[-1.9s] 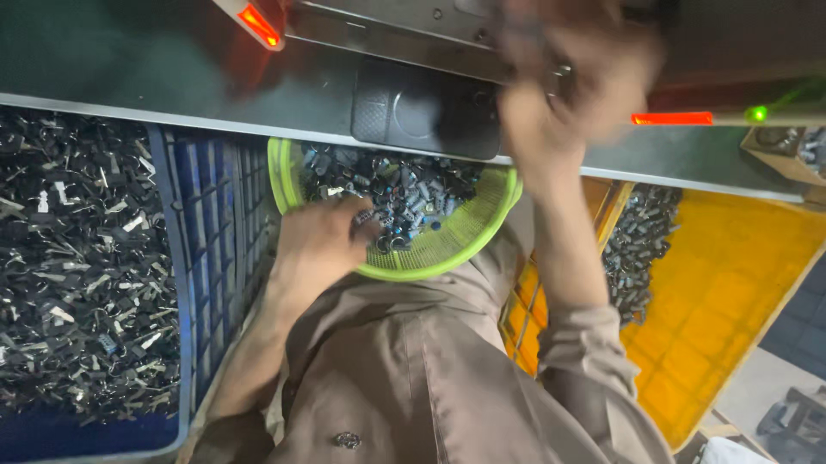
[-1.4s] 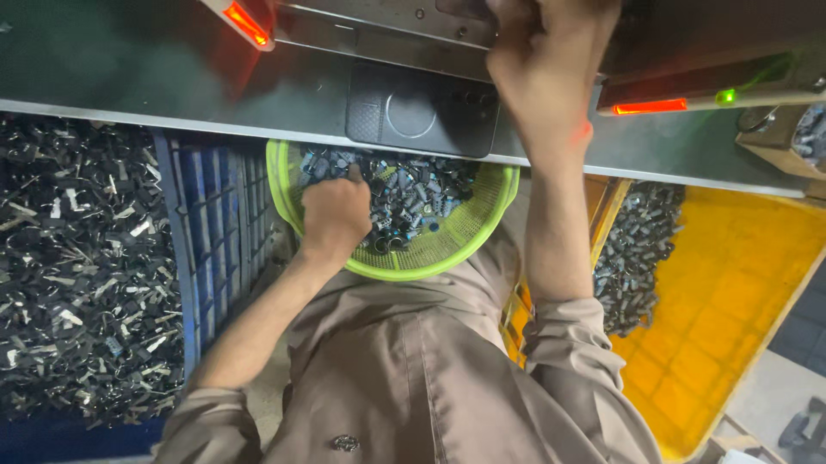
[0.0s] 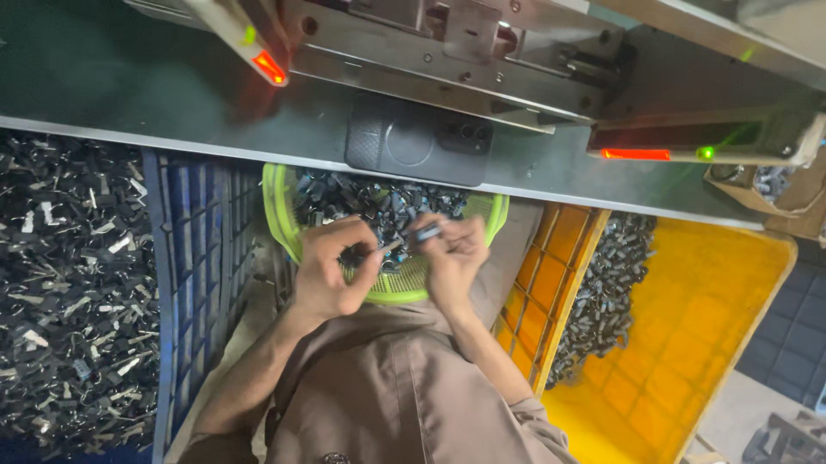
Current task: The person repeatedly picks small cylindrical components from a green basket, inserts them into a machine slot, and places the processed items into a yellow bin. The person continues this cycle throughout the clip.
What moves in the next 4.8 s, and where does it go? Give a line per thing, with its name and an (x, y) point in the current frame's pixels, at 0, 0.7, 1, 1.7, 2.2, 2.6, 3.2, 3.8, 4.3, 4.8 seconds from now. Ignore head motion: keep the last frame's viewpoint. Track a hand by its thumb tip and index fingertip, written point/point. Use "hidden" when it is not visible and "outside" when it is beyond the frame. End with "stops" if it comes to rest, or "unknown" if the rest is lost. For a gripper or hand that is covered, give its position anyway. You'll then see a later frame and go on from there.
small blue-grey cylindrical capacitor: (426, 233) (470, 27) (475, 22) hidden hidden hidden hidden hidden hidden hidden
small blue-grey cylindrical capacitor: hidden (352, 249) (351, 215) (400, 229) hidden hidden hidden hidden hidden hidden
left hand: (376, 252)/(367, 252) (341, 257)/(337, 239) (351, 224)/(346, 211) (336, 275)/(336, 266) (355, 242)/(349, 238) (375, 232)/(378, 230) (374, 245)/(378, 241) (351, 241)/(352, 236) (371, 224)/(373, 217) (399, 288)/(398, 248)
right hand: (423, 230)/(447, 228) (498, 51)/(489, 23) (381, 230)/(394, 195) (398, 228)/(411, 216) (509, 32)/(517, 42) (505, 92)/(495, 84) (421, 240)/(416, 228) (422, 248)/(424, 235) (396, 266)/(392, 245) (433, 261)/(433, 253)

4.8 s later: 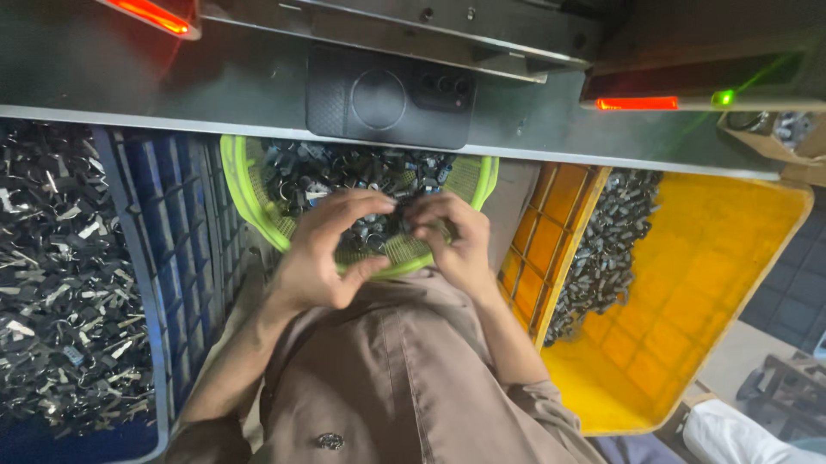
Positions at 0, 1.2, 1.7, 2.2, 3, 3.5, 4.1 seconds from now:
small blue-grey cylindrical capacitor: hidden hidden hidden hidden (431, 190) (437, 192) (610, 173)
left hand: (382, 261)/(378, 218) (386, 239)/(383, 224) (349, 257)/(355, 237) (339, 189)/(338, 176) (350, 231)/(350, 223) (378, 246)/(365, 221) (346, 232)/(337, 217)

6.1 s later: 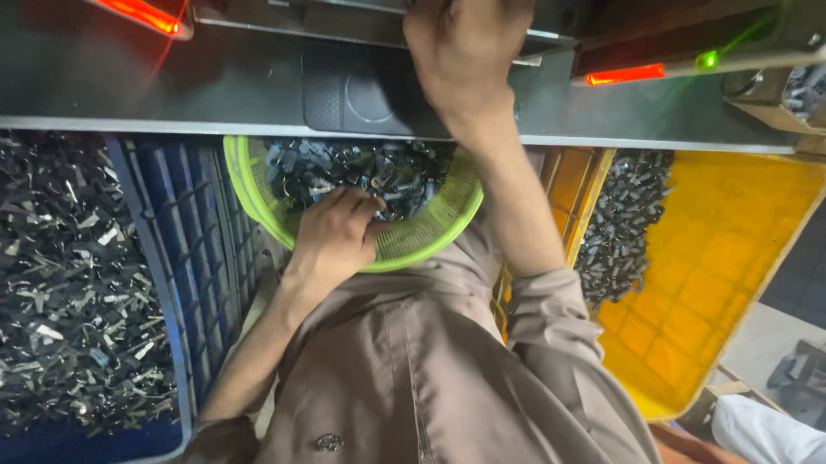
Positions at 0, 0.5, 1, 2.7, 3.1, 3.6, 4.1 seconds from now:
small blue-grey cylindrical capacitor: hidden hidden hidden hidden (373, 217) (392, 207) hidden
left hand: (382, 227)/(377, 210) (376, 220)/(374, 204) (386, 234)/(382, 209) (332, 229)/(344, 237) (364, 227)/(352, 212) (356, 234)/(365, 217) (316, 176)/(312, 146)

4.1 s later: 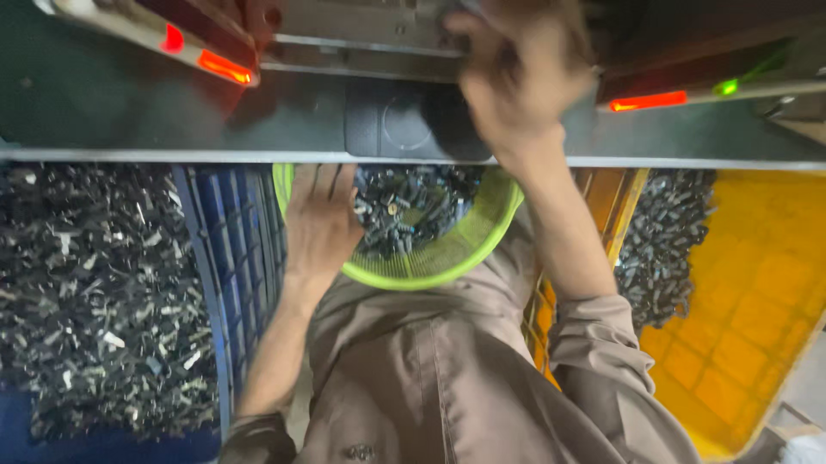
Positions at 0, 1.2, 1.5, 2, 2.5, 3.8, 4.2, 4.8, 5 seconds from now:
small blue-grey cylindrical capacitor: hidden (435, 228) (465, 209) hidden hidden hidden hidden hidden hidden
left hand: (353, 199)/(350, 171) (419, 233)/(418, 226) (404, 228)/(401, 225) (400, 222)/(396, 213) (402, 221)/(398, 214) (391, 261)/(388, 233) (392, 256)/(378, 249) (404, 257)/(394, 232) (413, 242)/(409, 220)
right hand: (484, 26)/(487, 30) (446, 226)/(462, 217) (464, 205)/(478, 193) (485, 20)/(495, 37) unknown

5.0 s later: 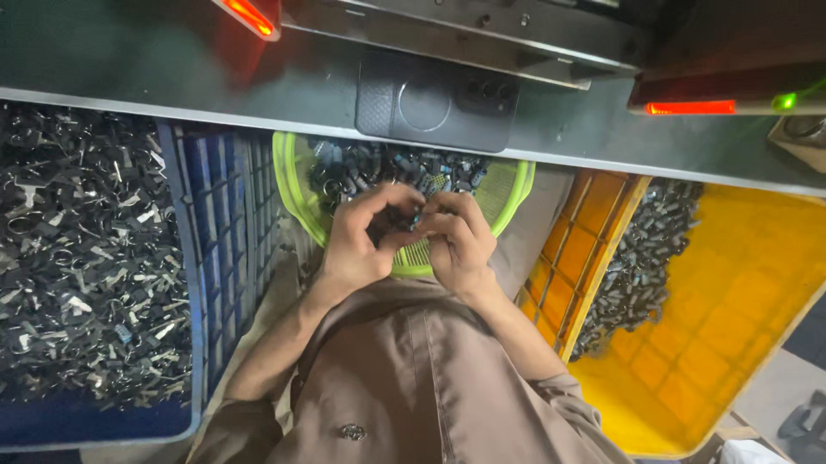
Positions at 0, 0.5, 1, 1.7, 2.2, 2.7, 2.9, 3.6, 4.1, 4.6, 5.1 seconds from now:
small blue-grey cylindrical capacitor: (413, 220) (418, 208) (432, 206) (491, 180) (495, 148) (504, 25) outside hidden hidden hidden hidden
small blue-grey cylindrical capacitor: hidden hidden hidden hidden hidden hidden hidden (402, 202) (415, 214) (423, 205) (485, 165)
left hand: (414, 229)/(412, 206) (404, 216)/(400, 199) (403, 227)/(412, 204) (394, 247)/(403, 247) (410, 252)/(413, 243) (391, 250)/(388, 250) (386, 245)/(377, 246) (387, 224)/(382, 195) (405, 222)/(397, 207) (390, 223)/(401, 213) (391, 227)/(387, 230)
right hand: (437, 222)/(431, 220) (436, 204)/(446, 195) (451, 193)/(472, 191) (510, 178)/(495, 168) (494, 145)/(525, 121) unknown

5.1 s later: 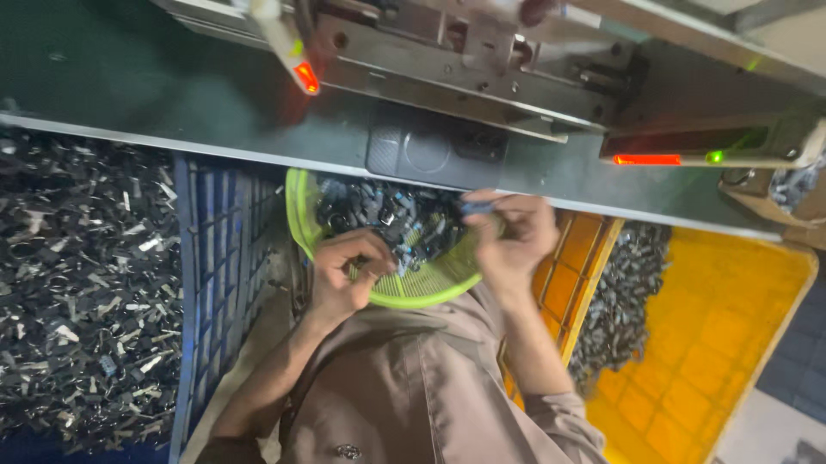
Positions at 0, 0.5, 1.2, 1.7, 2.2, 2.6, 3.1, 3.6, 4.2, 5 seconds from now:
small blue-grey cylindrical capacitor: (476, 206) (508, 37) hidden hidden hidden hidden hidden hidden hidden hidden
small blue-grey cylindrical capacitor: hidden hidden hidden (427, 255) (424, 256) (422, 258) (460, 242) (422, 285) (418, 281) hidden
left hand: (390, 261)/(385, 263) (393, 270)/(384, 268) (402, 268)/(391, 254) (400, 264)/(409, 251) (395, 317)/(400, 297) (403, 269)/(398, 254) (389, 285)/(387, 282) (414, 286)/(411, 278) (408, 283)/(403, 276) (379, 276)/(368, 270)
right hand: (475, 206)/(507, 202) (522, 42)/(532, 31) (424, 256)/(424, 246) (434, 258)/(450, 256) (412, 257)/(405, 243) (440, 251)/(448, 243) (446, 246)/(467, 230) (421, 281)/(439, 276) (419, 277)/(433, 268) (532, 108)/(524, 94)

